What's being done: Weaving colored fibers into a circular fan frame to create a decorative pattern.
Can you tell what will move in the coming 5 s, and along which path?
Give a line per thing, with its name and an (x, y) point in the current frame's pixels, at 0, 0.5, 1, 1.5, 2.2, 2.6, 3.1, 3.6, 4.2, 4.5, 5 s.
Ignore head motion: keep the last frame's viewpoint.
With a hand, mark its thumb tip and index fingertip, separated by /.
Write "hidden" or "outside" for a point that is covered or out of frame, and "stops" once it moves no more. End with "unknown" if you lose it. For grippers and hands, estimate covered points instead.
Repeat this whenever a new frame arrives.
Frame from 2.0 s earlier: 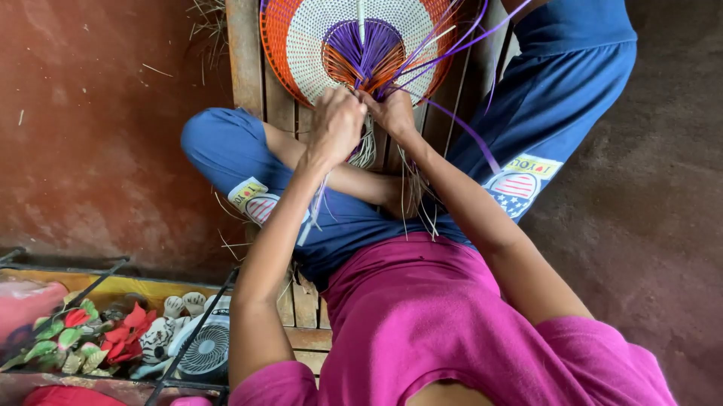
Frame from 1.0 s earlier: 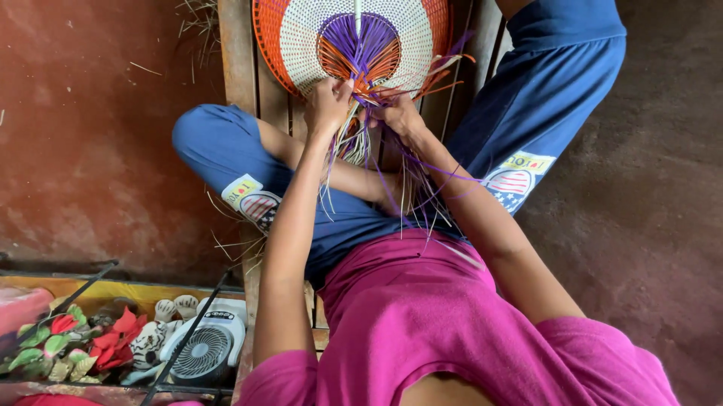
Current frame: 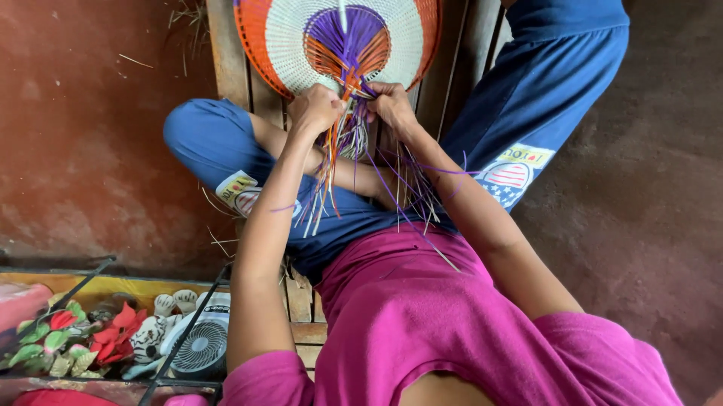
round woven fan with loose colored fibers: (345, 34) (350, 34) (355, 32) (355, 33) (351, 37) (355, 41) (364, 28) (368, 7) outside outside outside
left hand: (342, 103)/(341, 105) (352, 90)/(343, 95) (354, 99)/(350, 100) (370, 104)/(365, 108) (348, 100)/(353, 117) (352, 105)/(354, 120) (351, 89)/(355, 101) (352, 69)/(358, 82) (355, 42)/(362, 57) (355, 28)/(363, 44) (354, 29)/(361, 46)
right hand: (368, 106)/(356, 96) (370, 107)/(363, 102) (372, 106)/(367, 100) (368, 103)/(360, 101) (368, 91)/(367, 103) (368, 103)/(371, 107) (371, 86)/(372, 92) (372, 62)/(374, 70) (379, 33)/(384, 47) (379, 18)/(385, 34) (376, 19)/(383, 35)

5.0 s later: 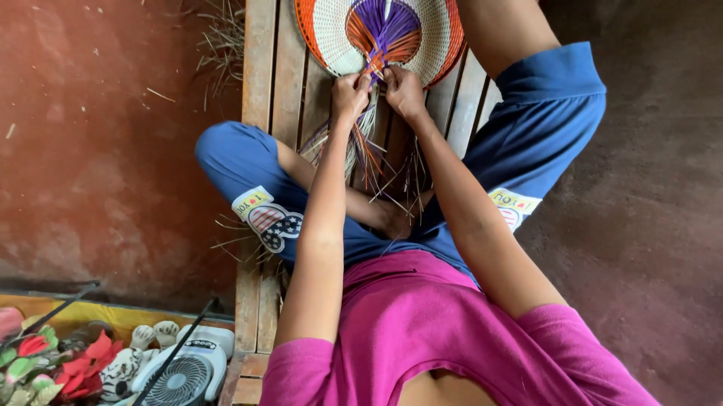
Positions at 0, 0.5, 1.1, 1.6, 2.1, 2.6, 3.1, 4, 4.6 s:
left hand: (366, 75)/(371, 90) (366, 79)/(361, 90) (377, 85)/(377, 89) (370, 85)/(368, 92) (373, 77)/(374, 92) (378, 81)/(372, 82) (375, 76)/(376, 85) stops
right hand: (385, 69)/(390, 83) (391, 85)/(391, 83) (390, 79)/(395, 90) (393, 90)/(390, 71) (378, 92)/(384, 90) (370, 72)/(374, 70) (379, 94)/(382, 72) (385, 75)/(398, 79) (398, 86)/(390, 79)

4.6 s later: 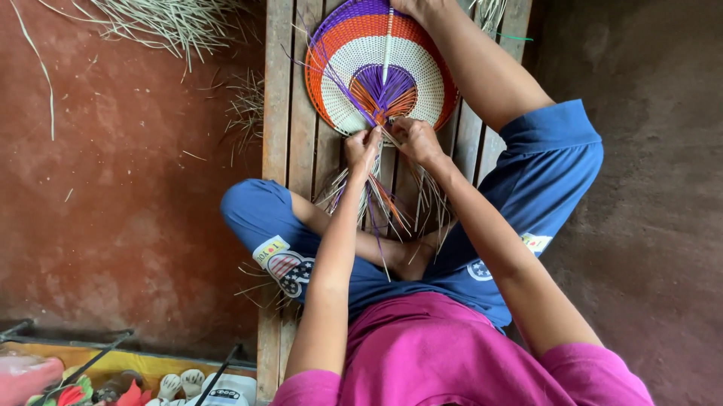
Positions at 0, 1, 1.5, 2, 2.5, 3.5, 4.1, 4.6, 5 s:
right hand: (398, 137)/(390, 132) (373, 121)/(378, 118) (388, 128)/(385, 123) (401, 111)/(397, 106) (405, 130)/(404, 135) (386, 105)/(392, 128) (387, 133)/(388, 135) (382, 134)/(378, 140) (374, 135)/(375, 144)

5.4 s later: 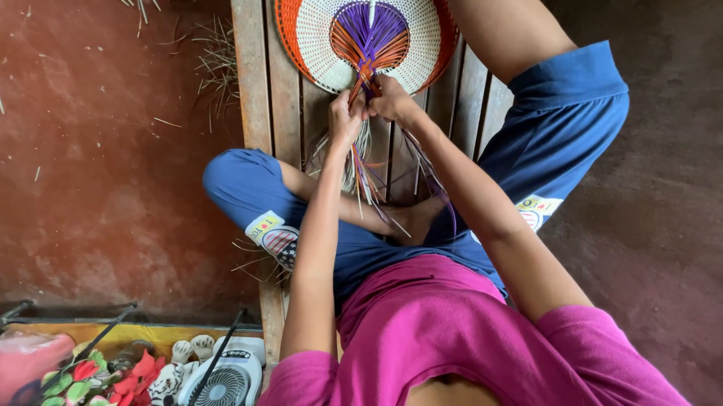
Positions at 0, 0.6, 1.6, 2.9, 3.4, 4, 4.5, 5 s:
left hand: (362, 93)/(361, 110) (355, 96)/(360, 107) (350, 73)/(355, 89) (384, 74)/(365, 94) (358, 96)/(352, 93) (372, 93)/(360, 100) (367, 101)/(360, 107) (368, 102)/(363, 106)
right hand: (363, 107)/(363, 96) (370, 88)/(374, 91) (364, 75)/(371, 96) (371, 98)/(371, 110) (376, 102)/(373, 104) (378, 102)/(377, 109) (375, 100)/(375, 111) (381, 106)/(385, 88)

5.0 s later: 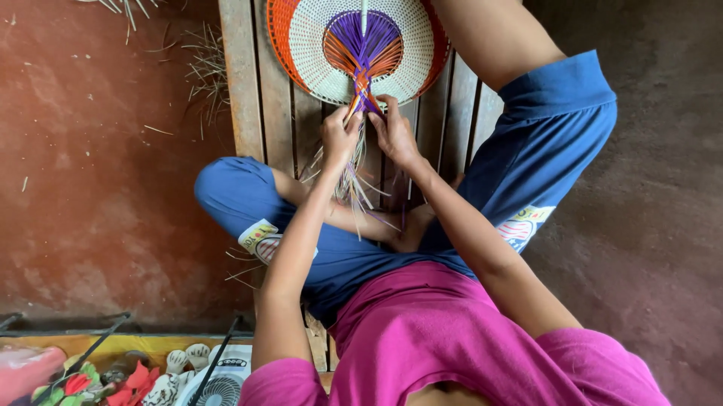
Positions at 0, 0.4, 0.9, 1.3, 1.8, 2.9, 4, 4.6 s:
left hand: (359, 112)/(355, 116) (353, 126)/(357, 103) (372, 107)/(367, 114) (359, 106)/(361, 119) (359, 107)/(363, 117) (359, 100)/(365, 106) (363, 95)/(364, 108) (369, 92)/(366, 106)
right hand: (373, 116)/(377, 98) (379, 124)/(369, 99) (377, 127)/(368, 101) (369, 130)/(366, 106) (364, 130)/(371, 116) (383, 96)/(375, 98) (373, 99)/(365, 85) (368, 138)/(359, 138)

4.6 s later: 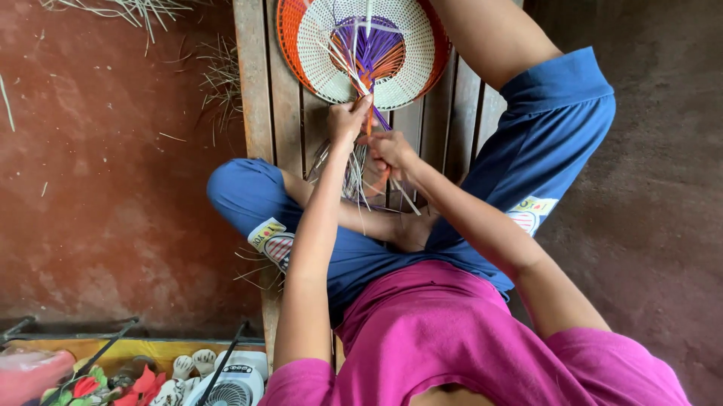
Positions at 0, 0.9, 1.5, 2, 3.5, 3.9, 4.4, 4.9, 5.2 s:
left hand: (372, 96)/(369, 110) (364, 117)/(366, 121) (367, 110)/(366, 115) (361, 110)/(362, 117) (341, 91)/(351, 105) (342, 102)/(344, 106) (361, 135)/(364, 137) (361, 119)/(355, 126) (365, 99)/(363, 100)
right hand: (371, 139)/(362, 140) (374, 111)/(373, 108) (372, 113)/(368, 131) (370, 121)/(368, 119) (368, 94)/(369, 114) (358, 100)/(367, 115) (366, 115)/(361, 114) (369, 118)/(365, 123) (370, 118)/(365, 121)

